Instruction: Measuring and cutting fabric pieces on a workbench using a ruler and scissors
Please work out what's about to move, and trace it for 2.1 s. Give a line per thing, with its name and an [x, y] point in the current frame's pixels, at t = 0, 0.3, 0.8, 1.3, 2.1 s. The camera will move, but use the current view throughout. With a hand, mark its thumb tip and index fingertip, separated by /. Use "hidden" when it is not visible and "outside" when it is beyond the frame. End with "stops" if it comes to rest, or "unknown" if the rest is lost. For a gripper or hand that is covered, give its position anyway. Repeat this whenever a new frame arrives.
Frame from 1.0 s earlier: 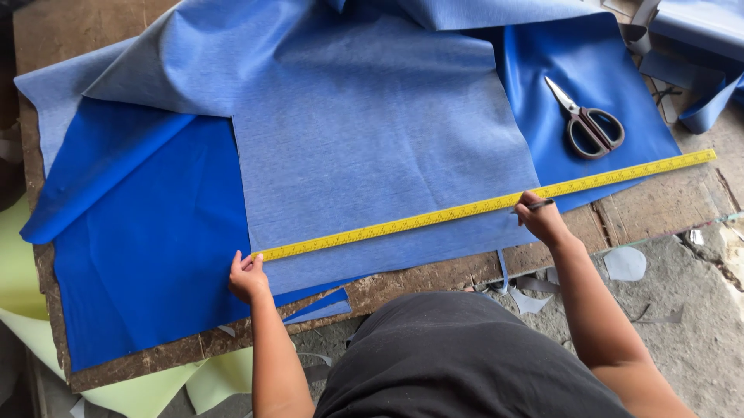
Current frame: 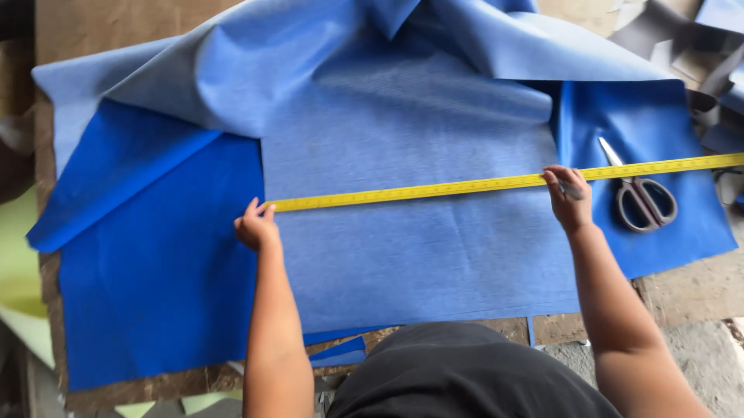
long yellow ruler: [507, 182] [508, 181] [504, 179] [492, 185] [498, 368]
black pen: [568, 189] [566, 195] [549, 184] [504, 193] outside
left hand: [271, 200]/[253, 192] [272, 204]/[252, 196] [335, 232]/[324, 214] [379, 252]/[365, 232] [413, 258]/[403, 228]
right hand: [541, 174]/[541, 169] [539, 188]/[536, 185] [529, 179]/[528, 181] [492, 200]/[496, 178] [498, 403]/[512, 409]

